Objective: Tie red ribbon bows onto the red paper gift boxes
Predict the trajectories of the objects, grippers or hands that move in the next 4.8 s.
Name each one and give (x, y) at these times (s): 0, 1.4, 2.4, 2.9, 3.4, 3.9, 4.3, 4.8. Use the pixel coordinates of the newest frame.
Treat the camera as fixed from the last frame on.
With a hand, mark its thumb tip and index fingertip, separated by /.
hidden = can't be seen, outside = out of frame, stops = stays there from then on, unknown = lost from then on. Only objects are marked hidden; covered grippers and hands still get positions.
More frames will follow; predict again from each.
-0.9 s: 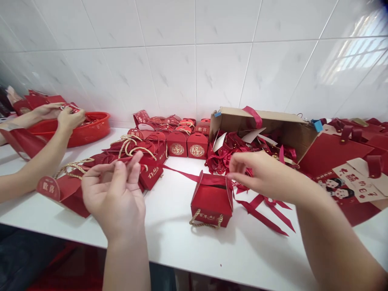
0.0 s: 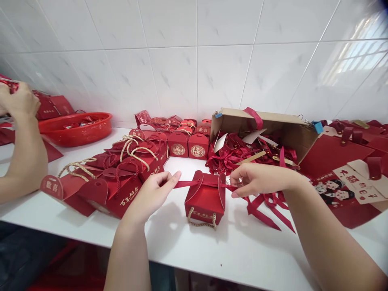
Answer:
red gift box with gold rope handle: (206, 200) (216, 205) (232, 216) (227, 216) stops
red satin ribbon: (206, 184) (215, 176) (235, 179) (234, 167) (238, 153) (234, 155) (222, 165) (214, 162)
left hand: (183, 173)/(169, 191) (187, 137)/(185, 121) (200, 135)/(190, 104) (226, 146)/(228, 126) (240, 155)/(232, 125) (228, 154)/(231, 143) (219, 152)/(216, 146) (208, 142)/(217, 144)
right hand: (235, 196)/(245, 192) (256, 127)/(249, 114) (294, 121)/(281, 104) (264, 147)/(257, 127) (246, 159)/(238, 168) (245, 151)/(231, 148) (248, 154)/(227, 161) (240, 156)/(217, 157)

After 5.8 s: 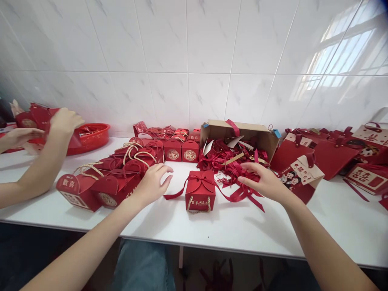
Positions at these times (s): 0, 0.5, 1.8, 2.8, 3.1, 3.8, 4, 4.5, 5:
red gift box with gold rope handle: (200, 192) (200, 191) (208, 201) (207, 203) (205, 202) (206, 199) (205, 199) (200, 198) (202, 198)
red satin ribbon: (201, 181) (200, 180) (210, 186) (209, 190) (207, 187) (207, 187) (204, 186) stops
left hand: (173, 178)/(174, 176) (195, 178)/(188, 184) (203, 188)/(215, 186) (203, 188)/(212, 189) (202, 185)/(206, 189) (196, 179)/(198, 189) (191, 176)/(194, 186) (181, 180)/(181, 187) (180, 179)/(187, 182)
right hand: (239, 178)/(239, 168) (210, 179)/(217, 182) (209, 189)/(212, 191) (208, 195)/(210, 196) (209, 191)/(210, 193) (215, 182)/(215, 186) (216, 183)/(219, 190) (215, 186)/(218, 192) (213, 216)/(207, 171)

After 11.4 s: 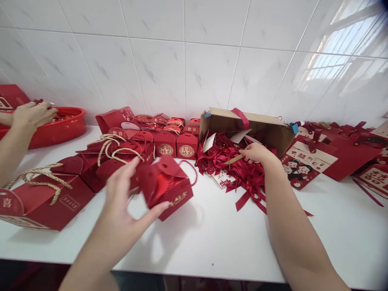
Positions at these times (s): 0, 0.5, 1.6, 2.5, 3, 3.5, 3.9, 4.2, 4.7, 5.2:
red gift box with red cord handle: (147, 194) (191, 187) (191, 183) stops
red satin ribbon: hidden hidden hidden hidden (243, 160) (244, 154) (209, 208) (219, 186) (261, 164) (301, 175)
right hand: (240, 154)/(244, 157) (238, 155)/(237, 151) (243, 158)/(247, 158) (248, 142)/(252, 149) (239, 153)/(243, 156) (238, 142)/(241, 149) (212, 213)/(226, 214) (275, 181)/(289, 198) unknown

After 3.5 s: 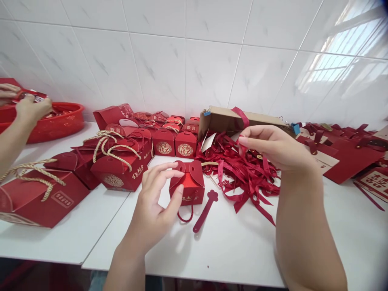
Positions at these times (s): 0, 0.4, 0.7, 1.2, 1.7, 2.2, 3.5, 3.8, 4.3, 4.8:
red gift box with red cord handle: (187, 183) (187, 183) (187, 183) (187, 183) (187, 183) (186, 187) (186, 193) stops
red satin ribbon: (241, 154) (203, 209) (213, 186) (259, 163) (300, 176) (240, 206) (236, 208) stops
left hand: (179, 189)/(183, 177) (194, 205)/(199, 204) (162, 184)/(171, 188) (155, 188)/(160, 198) (170, 180)/(172, 180) (183, 183)/(189, 172) (185, 185)/(190, 178) stops
right hand: (236, 140)/(239, 148) (205, 214)/(220, 216) (272, 182)/(288, 200) unknown

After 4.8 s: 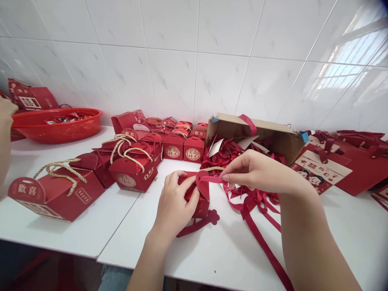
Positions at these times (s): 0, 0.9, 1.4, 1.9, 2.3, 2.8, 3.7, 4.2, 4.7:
red gift box with red cord handle: (195, 195) (196, 199) (194, 198) (194, 200) (196, 203) (200, 208) (200, 204) stops
red satin ribbon: (245, 211) (244, 210) (231, 202) (216, 205) (207, 206) (213, 213) (214, 196) (196, 188) (198, 188)
left hand: (195, 187)/(199, 180) (189, 179)/(193, 173) (187, 181)/(190, 175) (180, 179)/(180, 175) (177, 178)/(176, 172) (184, 181)/(184, 174) (188, 185)/(184, 179) (178, 183)/(173, 191) (182, 193)/(166, 214)
right hand: (223, 179)/(225, 189) (205, 176)/(198, 169) (226, 156)/(220, 161) unknown

